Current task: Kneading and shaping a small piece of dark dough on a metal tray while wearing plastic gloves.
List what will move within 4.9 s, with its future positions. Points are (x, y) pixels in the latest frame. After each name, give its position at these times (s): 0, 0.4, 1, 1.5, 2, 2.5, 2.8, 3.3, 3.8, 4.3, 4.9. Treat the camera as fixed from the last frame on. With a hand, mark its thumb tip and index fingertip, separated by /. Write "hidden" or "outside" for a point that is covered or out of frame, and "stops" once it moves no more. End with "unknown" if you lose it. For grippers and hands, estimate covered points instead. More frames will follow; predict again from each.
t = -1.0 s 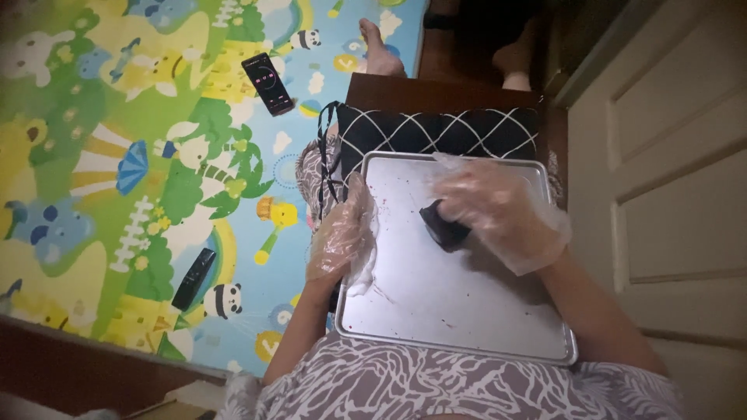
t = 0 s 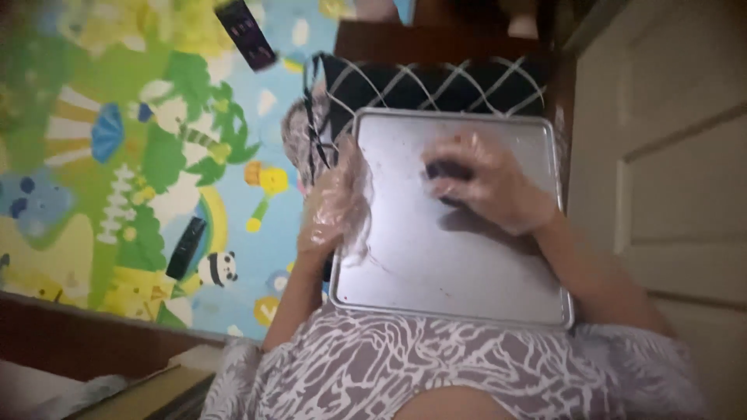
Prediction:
small lump of dark dough: (451, 181) (442, 182) (436, 185) (433, 198) (453, 175) (431, 205) (432, 217) (426, 213) (439, 225) (431, 214) (426, 205)
left hand: (361, 193)/(347, 144) (323, 166)/(339, 140) (324, 179)/(315, 142) (345, 187)/(337, 145) (351, 184)/(339, 139) (353, 174)/(341, 155) (350, 182)/(338, 155) (351, 171)/(343, 144) (351, 180)/(338, 142) (351, 184)/(340, 144) (337, 171)/(317, 126)
right hand: (431, 184)/(423, 156) (463, 147)/(444, 147) (431, 199)/(415, 175) (418, 233)/(400, 187) (426, 193)/(416, 163) (427, 192)/(426, 198) (427, 206)/(429, 213) (410, 244)/(393, 195) (429, 254)/(419, 231) (436, 243)/(428, 234) (419, 234)/(402, 191)

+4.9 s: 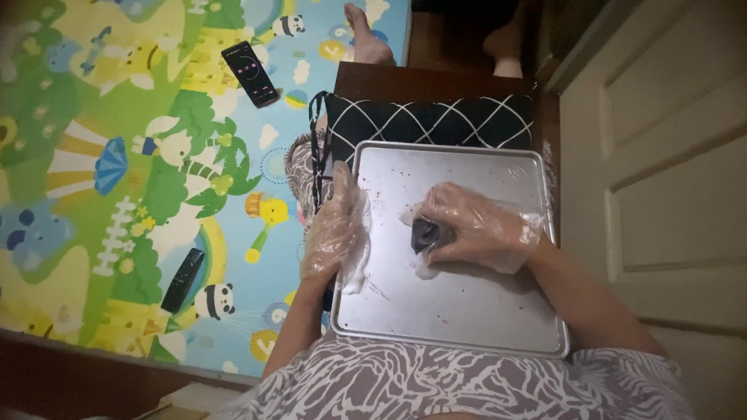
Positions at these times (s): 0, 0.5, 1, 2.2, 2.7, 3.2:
small lump of dark dough: (432, 234) (427, 218) (427, 221) (431, 217) (427, 232) (455, 246)
left hand: (347, 202)/(330, 160) (354, 173)/(364, 151) (352, 157)/(366, 154) (368, 172)/(374, 177) (347, 168)/(360, 169) (333, 186)/(351, 160)
right hand: (425, 262)/(408, 221) (427, 247)/(398, 202) (417, 255)/(401, 211) (439, 257)/(415, 214) (414, 255)/(407, 224) (440, 271)/(441, 257)

